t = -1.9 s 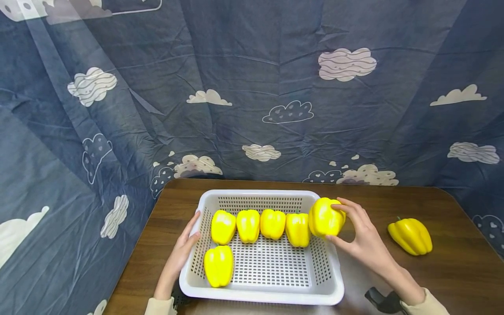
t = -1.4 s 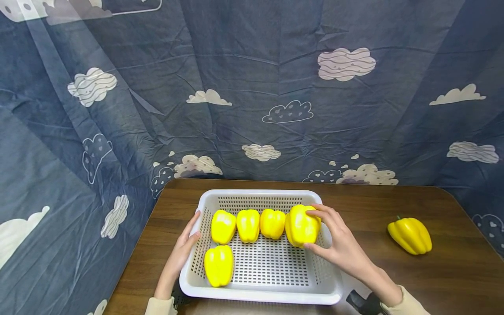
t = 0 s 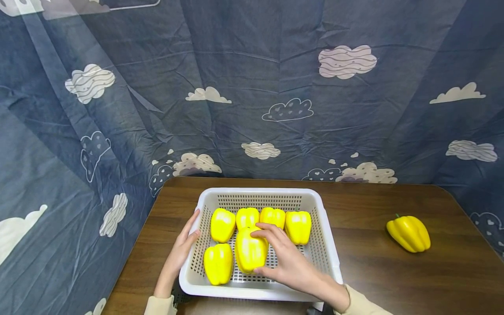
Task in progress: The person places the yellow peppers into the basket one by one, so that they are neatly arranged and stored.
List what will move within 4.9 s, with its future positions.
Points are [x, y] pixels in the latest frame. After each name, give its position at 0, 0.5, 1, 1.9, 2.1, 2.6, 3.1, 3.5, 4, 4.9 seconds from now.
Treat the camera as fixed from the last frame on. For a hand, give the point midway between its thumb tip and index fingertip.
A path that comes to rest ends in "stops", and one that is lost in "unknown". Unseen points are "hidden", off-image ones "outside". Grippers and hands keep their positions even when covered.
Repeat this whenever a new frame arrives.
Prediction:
yellow bell pepper: [251, 249] [248, 259] [246, 262] [244, 267] stops
right hand: [260, 253] [256, 260] [254, 263] [253, 264] [255, 261] [278, 250] [311, 234] [330, 228] [357, 225] [393, 224]

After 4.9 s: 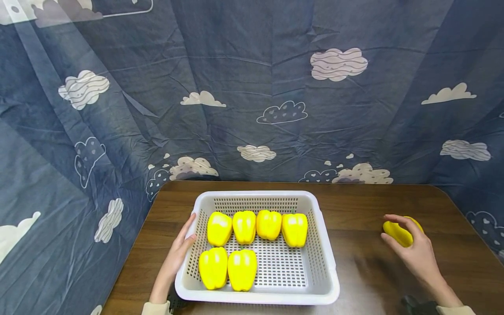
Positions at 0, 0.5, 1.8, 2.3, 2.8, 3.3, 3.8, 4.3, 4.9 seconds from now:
yellow bell pepper: [404, 233] [404, 233] [405, 233] [403, 233] [398, 235] [384, 231] [363, 226] [344, 226] [321, 234]
right hand: [388, 224] [400, 224] [405, 227] [403, 227] [399, 228] [389, 224] [370, 222] [351, 223] [328, 229]

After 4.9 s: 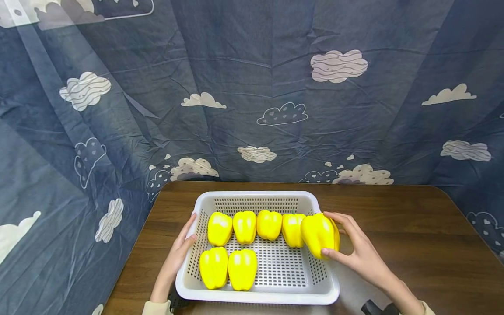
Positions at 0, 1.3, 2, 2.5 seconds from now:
yellow bell pepper: [320, 235] [278, 259] [273, 265] [273, 266]
right hand: [328, 230] [284, 252] [278, 258] [279, 259]

